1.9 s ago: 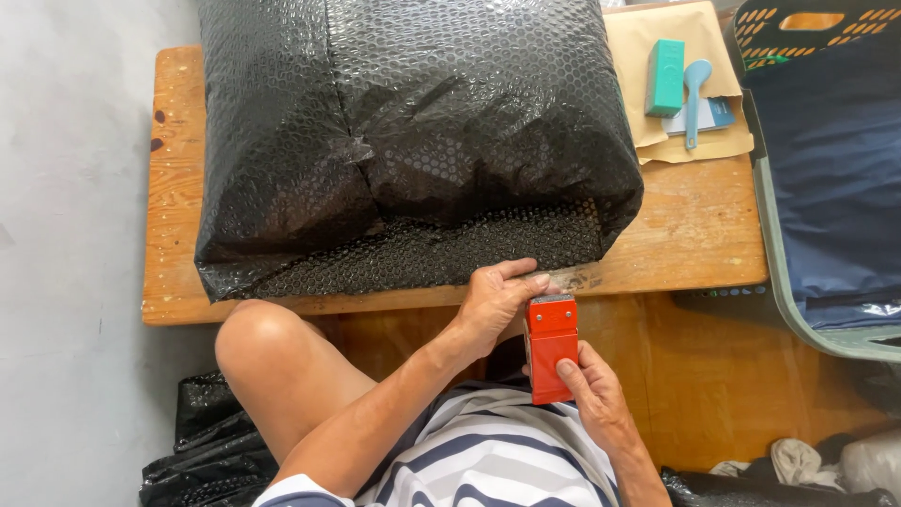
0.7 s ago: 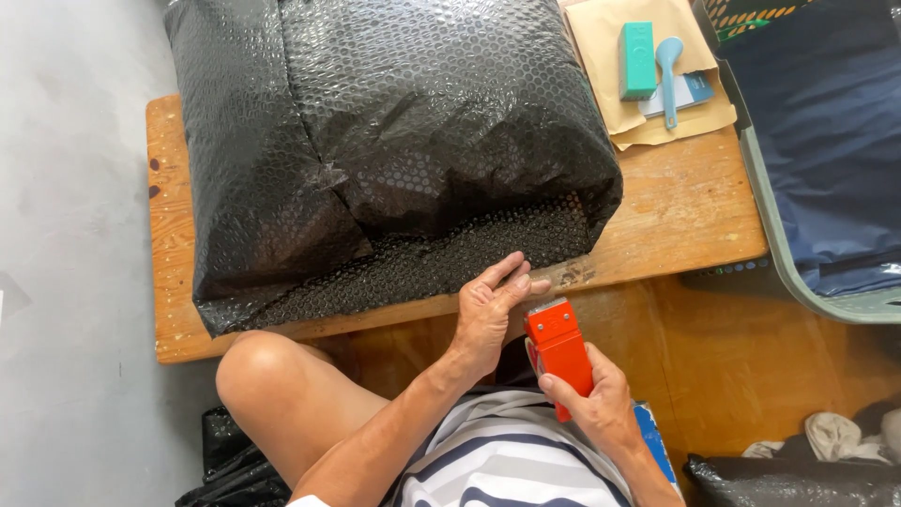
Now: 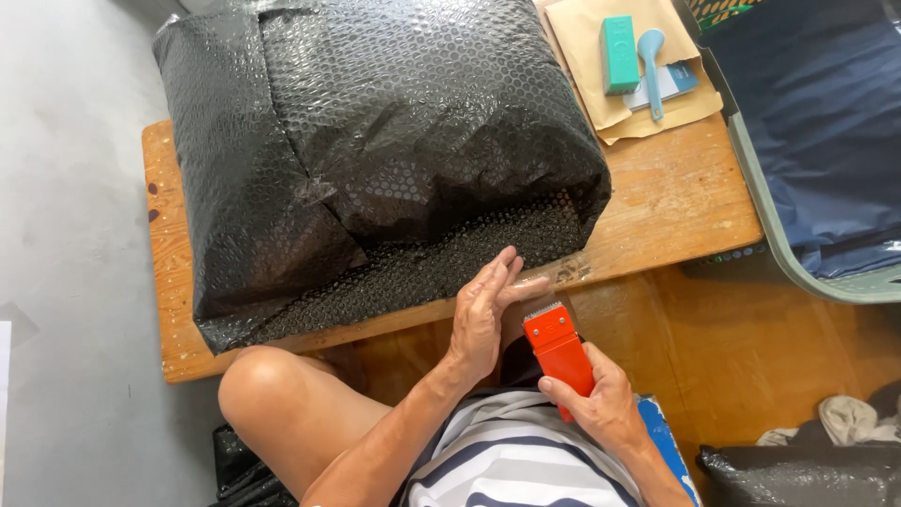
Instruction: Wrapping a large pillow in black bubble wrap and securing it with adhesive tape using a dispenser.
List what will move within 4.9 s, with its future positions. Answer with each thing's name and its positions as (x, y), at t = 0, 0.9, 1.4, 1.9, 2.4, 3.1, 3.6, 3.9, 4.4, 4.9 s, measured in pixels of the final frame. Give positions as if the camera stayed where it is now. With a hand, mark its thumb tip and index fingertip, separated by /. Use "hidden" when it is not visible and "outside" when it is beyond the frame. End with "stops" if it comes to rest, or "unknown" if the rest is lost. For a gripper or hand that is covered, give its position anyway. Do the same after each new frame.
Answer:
red tape dispenser: (559, 358) (554, 352) (553, 351) (563, 348) (559, 351) (685, 189) (672, 176) stops
piece of clear tape: hidden hidden hidden hidden hidden (544, 263) (554, 270) (563, 274) (575, 284) (599, 298)
left hand: (502, 266)/(513, 247) (468, 270)/(527, 259) (476, 270)/(535, 270) (552, 317)/(523, 244) (549, 317)/(552, 279) (501, 287)/(509, 224) (503, 292)/(536, 237) (516, 305)/(561, 273) (559, 346)/(541, 248) (536, 303)/(506, 223)
right hand: (542, 379)/(556, 374) (537, 374)/(554, 370) (536, 374)/(549, 366) (543, 369)/(558, 363) (542, 368)/(546, 357) (640, 214)/(683, 216) (613, 228)/(614, 208) (574, 282)/(571, 268) (582, 286)/(586, 286) (618, 298)/(624, 302)

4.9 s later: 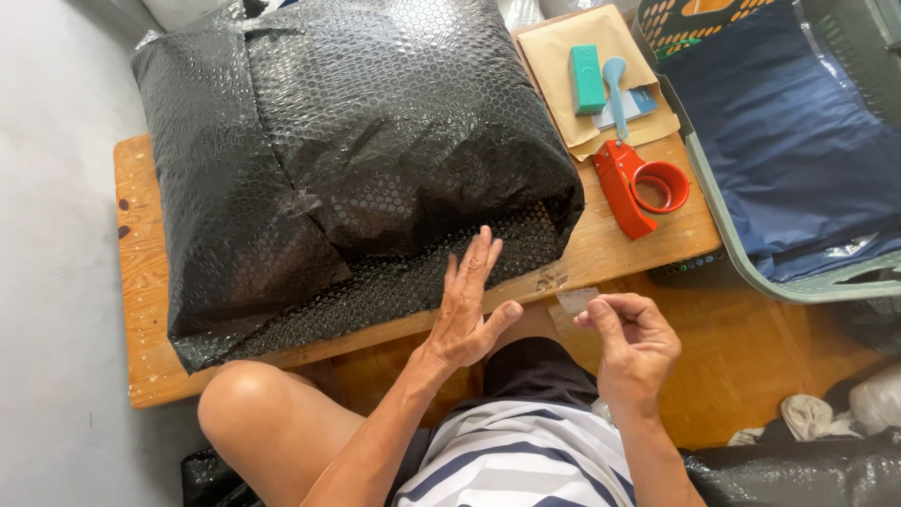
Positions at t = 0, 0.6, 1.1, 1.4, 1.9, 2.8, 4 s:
red tape dispenser: (636, 187) (636, 187) (636, 187) (636, 187) (636, 187) (554, 325) (532, 348)
piece of clear tape: (576, 300) (631, 287) (628, 285) (636, 279) stops
left hand: (517, 305)/(486, 231) (513, 282)/(480, 230) (516, 283)/(486, 234) (515, 283)/(486, 235) (512, 283)/(485, 237) (473, 262)/(500, 251) (500, 285)/(488, 251)
right hand: (593, 299)/(599, 302) (636, 274)/(639, 280) (633, 271)/(640, 277) (633, 270)/(657, 273) (647, 219)/(670, 212) (565, 336)/(550, 315) (531, 364)/(522, 353)

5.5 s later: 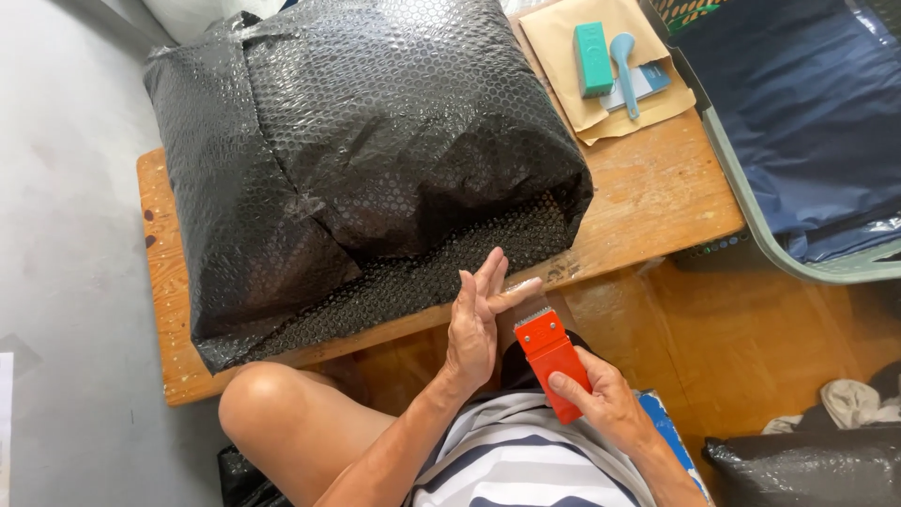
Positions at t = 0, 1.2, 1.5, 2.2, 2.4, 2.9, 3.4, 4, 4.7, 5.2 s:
red tape dispenser: (553, 363) (548, 359) (546, 358) (547, 366) (545, 370) (540, 374) (545, 371) (656, 153) (648, 159) (648, 159)
piece of clear tape: hidden hidden hidden hidden hidden hidden hidden (509, 258) (537, 272) (572, 284)
left hand: (461, 274)/(519, 258) (542, 318)/(506, 246) (543, 316)/(510, 249) (538, 301)/(527, 263) (540, 302)/(534, 268) (539, 302)/(538, 280) (544, 315)/(549, 299) (436, 267)/(505, 227) (486, 300)/(516, 244) (558, 360)/(538, 253)
right hand: (554, 373)/(544, 367) (548, 363)/(534, 358) (545, 359)/(530, 357) (543, 358)/(534, 364) (542, 362)/(530, 365) (545, 366)/(534, 380) (558, 343)/(542, 349) (621, 179)/(651, 179) (558, 272)/(554, 263) (577, 293)/(586, 287)

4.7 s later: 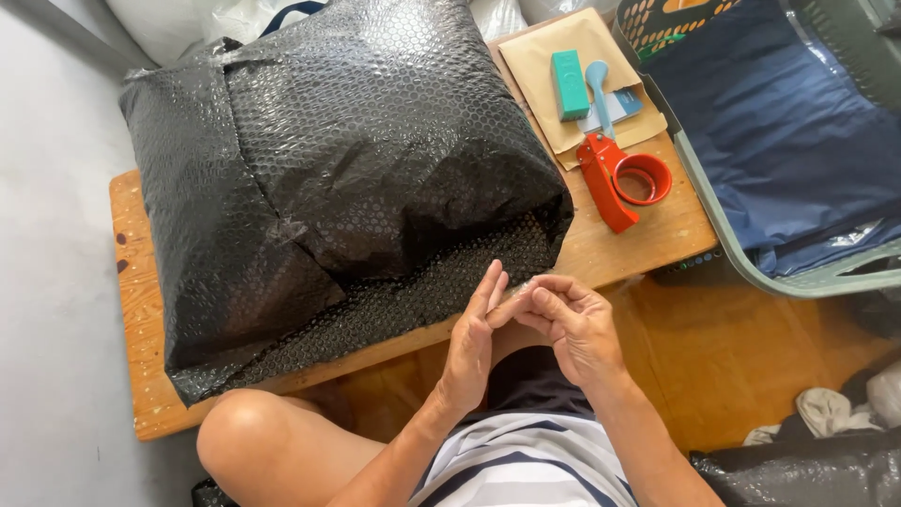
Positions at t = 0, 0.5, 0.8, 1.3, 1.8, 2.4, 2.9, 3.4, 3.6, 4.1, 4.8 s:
red tape dispenser: (621, 180) (621, 180) (621, 180) (621, 180) (621, 180) (621, 180) (621, 180) (613, 234) (568, 327) (526, 356) (517, 383)
piece of clear tape: (518, 292) (551, 303) (552, 313) (692, 277) (669, 272) hidden hidden hidden (677, 268) stops
left hand: (468, 320)/(497, 264) (541, 379)/(519, 272) (552, 379)/(523, 278) (534, 342)/(503, 262) (531, 329)/(505, 262) (499, 292)/(469, 251) (488, 295)/(482, 259) (486, 282)/(494, 268) (457, 272)/(496, 271) (491, 296)/(490, 276) (490, 299)/(481, 280)
right hand: (539, 289)/(535, 280) (558, 310)/(566, 304) (569, 318)/(580, 313) (702, 271)/(715, 277) (676, 257)/(689, 266) (679, 254)/(695, 267) (642, 213)/(653, 207) (598, 242)/(614, 246) (580, 333)/(565, 317) (536, 368)/(527, 350) (525, 394)/(517, 386)

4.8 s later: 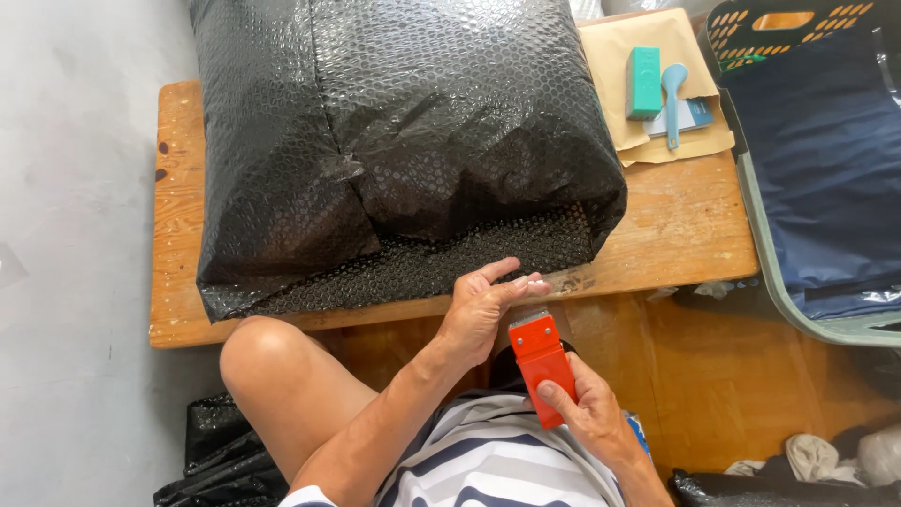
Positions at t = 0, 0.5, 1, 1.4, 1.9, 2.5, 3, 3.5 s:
red tape dispenser: (543, 368) (552, 367) (553, 367) (550, 371) (549, 366) (550, 367) (659, 304) (676, 185)
piece of clear tape: hidden hidden hidden hidden hidden (545, 305) (587, 285) (579, 280)
left hand: (534, 281)/(520, 262) (510, 256)/(517, 256) (514, 267)/(536, 262) (519, 268)/(523, 249) (532, 286)/(516, 244) (543, 322)/(536, 248) (577, 342)/(562, 251) (551, 316)/(549, 244)
right hand: (546, 380)/(536, 371) (550, 375)/(540, 364) (552, 371)/(539, 366) (548, 378)/(542, 380) (549, 369)/(535, 367) (548, 364)/(534, 362) (646, 309)/(653, 319) (630, 199)/(668, 203)

